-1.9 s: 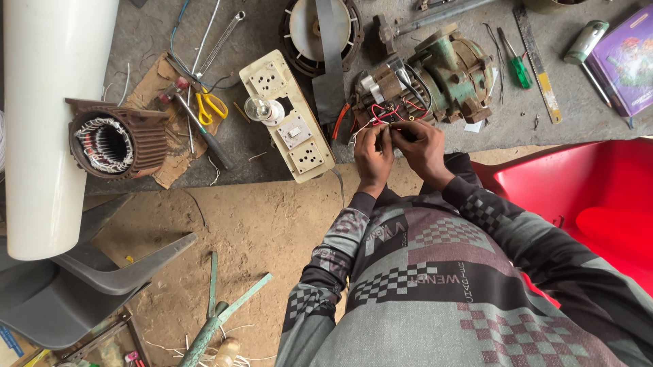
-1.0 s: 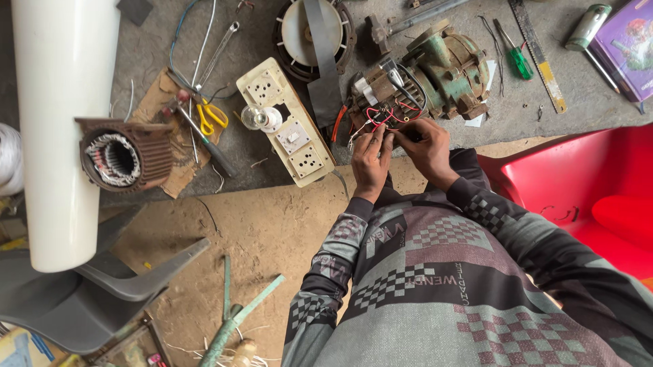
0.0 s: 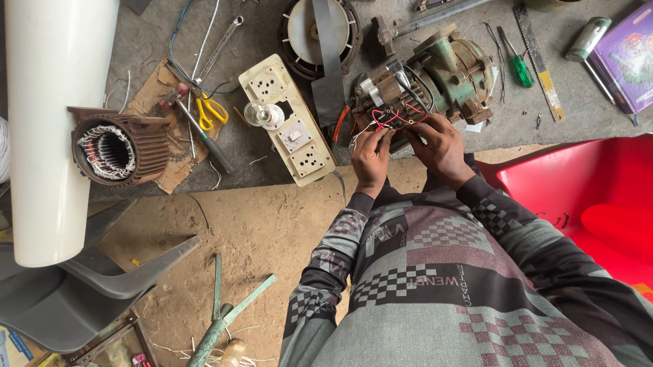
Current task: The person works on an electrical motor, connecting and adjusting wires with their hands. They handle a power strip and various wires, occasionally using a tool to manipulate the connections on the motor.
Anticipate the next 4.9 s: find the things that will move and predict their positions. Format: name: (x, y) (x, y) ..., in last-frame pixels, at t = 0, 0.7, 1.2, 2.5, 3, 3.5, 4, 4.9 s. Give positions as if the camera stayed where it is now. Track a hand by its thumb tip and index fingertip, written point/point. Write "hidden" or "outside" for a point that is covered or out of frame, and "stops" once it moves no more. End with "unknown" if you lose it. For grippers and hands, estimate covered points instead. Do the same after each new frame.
left hand: (391, 133)/(385, 130) (393, 131)/(388, 126) (392, 130)/(385, 128) (395, 147)/(392, 141) (391, 140)/(388, 134) (392, 140)/(389, 127) (394, 130)/(390, 130) (387, 137)/(384, 123)
right hand: (408, 134)/(408, 125) (405, 130)/(407, 124) (406, 131)/(408, 123) (415, 125)/(412, 119) (399, 132)/(398, 126) (403, 148)/(407, 136) (400, 134)/(403, 126) (393, 144)/(394, 123)

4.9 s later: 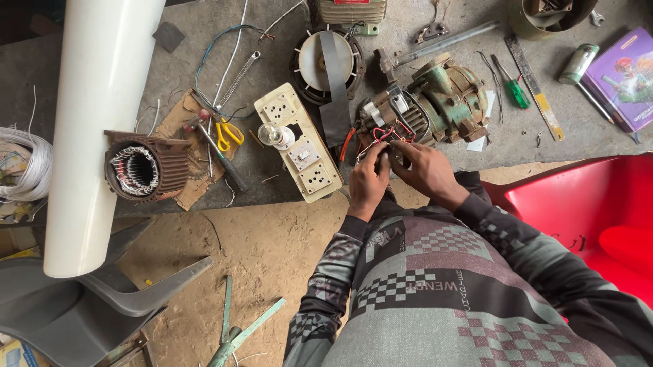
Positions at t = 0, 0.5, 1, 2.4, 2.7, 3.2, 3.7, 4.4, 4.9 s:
right hand: (394, 162)/(394, 143) (397, 158)/(393, 147) (409, 157)/(412, 149) (405, 138)/(406, 143) (397, 151)/(398, 148) (391, 153)/(395, 145) (399, 150)/(397, 136) (398, 153)/(403, 138) (404, 147)/(403, 138)

